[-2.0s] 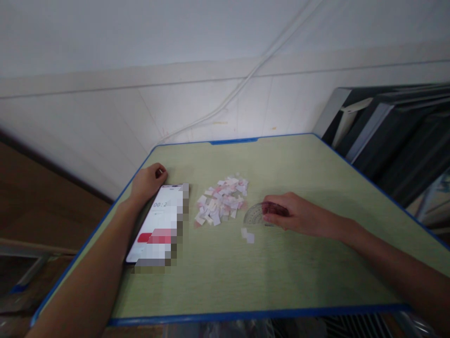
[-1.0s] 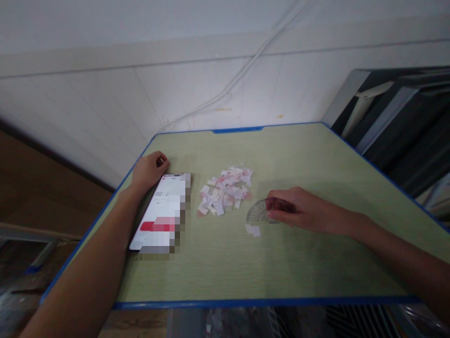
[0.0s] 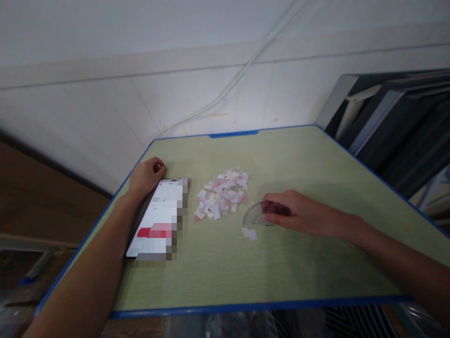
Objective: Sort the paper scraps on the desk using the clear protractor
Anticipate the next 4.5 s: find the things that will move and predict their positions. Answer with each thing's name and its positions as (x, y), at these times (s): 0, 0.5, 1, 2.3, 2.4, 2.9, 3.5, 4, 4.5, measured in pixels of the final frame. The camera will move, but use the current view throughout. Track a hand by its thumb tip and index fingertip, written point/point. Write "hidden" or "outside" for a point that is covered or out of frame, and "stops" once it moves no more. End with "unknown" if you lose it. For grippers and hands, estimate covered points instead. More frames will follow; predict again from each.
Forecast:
clear plastic protractor: (264, 213) (264, 215) (263, 215) (270, 191) (269, 194) (271, 194) (271, 196) (252, 224) (269, 201)
square pink paper scrap: hidden hidden hidden (245, 200) (246, 202) (248, 210) (248, 210) (236, 238) (237, 243)
right hand: (263, 218)/(268, 220) (263, 219)/(268, 220) (264, 219)/(268, 221) (268, 193)/(278, 200) (268, 195)/(278, 201) (270, 196)/(282, 203) (270, 201)/(283, 208) (251, 226)/(266, 232) (267, 205)/(283, 211)

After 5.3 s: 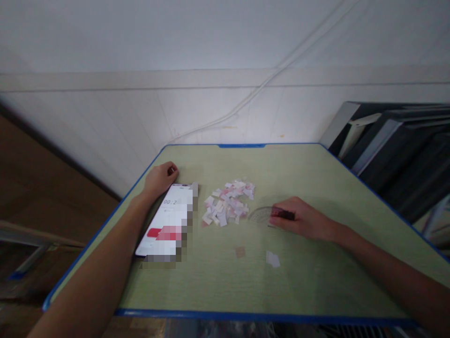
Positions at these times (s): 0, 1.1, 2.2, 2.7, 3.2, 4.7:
clear plastic protractor: (269, 216) (281, 217) (270, 216) (272, 205) (271, 204) (267, 213)
narrow white paper strip: hidden (257, 223) (263, 228) stops
right hand: (269, 220)/(282, 227) (280, 220)/(296, 226) (270, 221)/(283, 227) (273, 210)/(284, 217) (271, 207)/(278, 215) (267, 216)/(275, 220)

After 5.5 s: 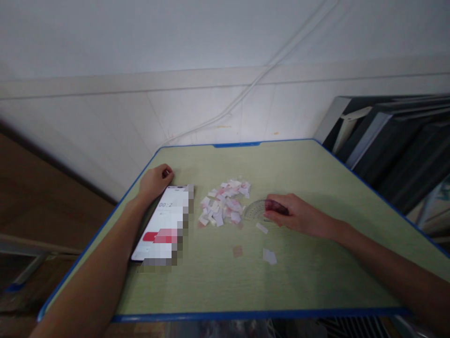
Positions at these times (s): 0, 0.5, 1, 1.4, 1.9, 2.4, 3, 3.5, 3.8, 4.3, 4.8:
clear plastic protractor: (263, 210) (263, 210) (263, 211) (264, 212) (264, 213) (264, 214) (264, 213) (267, 205) (266, 200) (273, 202) (281, 210)
narrow white paper strip: (262, 228) (262, 228) (262, 228) (262, 228) (262, 228) (262, 228) (262, 228) (262, 228) (262, 228) (262, 228) (268, 235)
right hand: (263, 214)/(272, 217) (263, 214)/(271, 217) (264, 215)/(272, 218) (264, 215)/(271, 218) (263, 218)/(271, 220) (263, 218)/(272, 221) (264, 218)/(272, 221) (266, 209)/(274, 211) (265, 202)/(273, 206) (271, 204)/(282, 208) (279, 215)/(290, 217)

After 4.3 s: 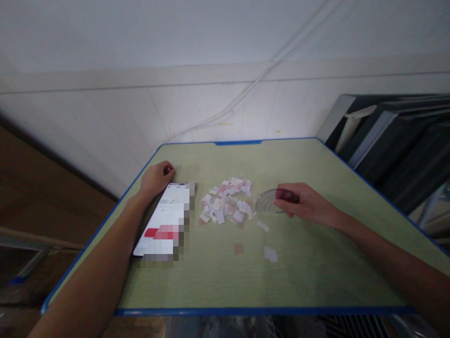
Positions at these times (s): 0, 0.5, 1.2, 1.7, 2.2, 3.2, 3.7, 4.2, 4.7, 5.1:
clear plastic protractor: (274, 200) (283, 209) (281, 207) (274, 205) (270, 215) (258, 224) (269, 225) (276, 190) (274, 194) (272, 196)
narrow white paper strip: (263, 226) (269, 233) (272, 239) stops
small pink paper scrap: hidden hidden (240, 225) (240, 225) (240, 225) (234, 240) stops
right hand: (273, 203)/(284, 207) (280, 213)/(291, 216) (278, 211)/(290, 215) (271, 208)/(283, 213) (268, 221)/(282, 225) (256, 226)/(266, 230) (266, 230)/(281, 235) (275, 193)/(286, 201) (272, 196)/(281, 204) (271, 197)/(281, 204)

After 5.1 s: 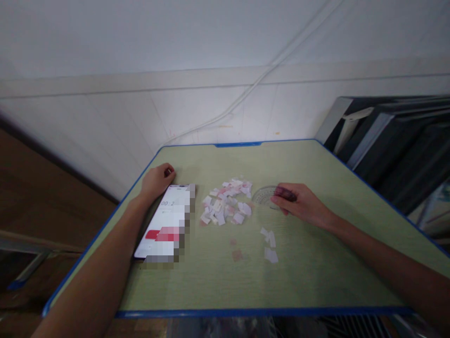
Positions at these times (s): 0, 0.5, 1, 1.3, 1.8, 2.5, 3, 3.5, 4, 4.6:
clear plastic protractor: (272, 197) (268, 203) (265, 211) (265, 211) (265, 212) (265, 212) (265, 213) (267, 209) (268, 208) (265, 225)
pink paper scrap: hidden hidden hidden hidden (248, 220) (248, 220) (249, 222) (249, 221) (250, 221) (245, 239)
right hand: (270, 198)/(280, 206) (268, 204)/(277, 211) (265, 213)/(274, 218) (265, 214)/(274, 218) (265, 214)/(274, 218) (265, 215)/(274, 218) (264, 216)/(274, 219) (266, 211)/(277, 215) (266, 211)/(276, 214) (265, 229)/(276, 233)

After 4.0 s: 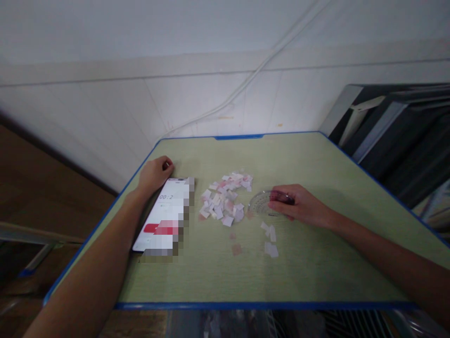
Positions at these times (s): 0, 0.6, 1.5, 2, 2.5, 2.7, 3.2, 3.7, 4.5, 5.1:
clear plastic protractor: (269, 202) (265, 220) (266, 208) (264, 212) (265, 207) (264, 207) (262, 211) (264, 214) (264, 207) (264, 208)
pink paper scrap: (250, 215) (244, 233) (240, 242) stops
right hand: (266, 205)/(277, 209) (265, 223)/(277, 228) (265, 212)/(277, 216) (263, 215)/(274, 220) (265, 211)/(277, 216) (262, 210)/(274, 214) (263, 214)/(272, 218) (263, 217)/(275, 223) (261, 212)/(271, 212) (261, 213)/(269, 213)

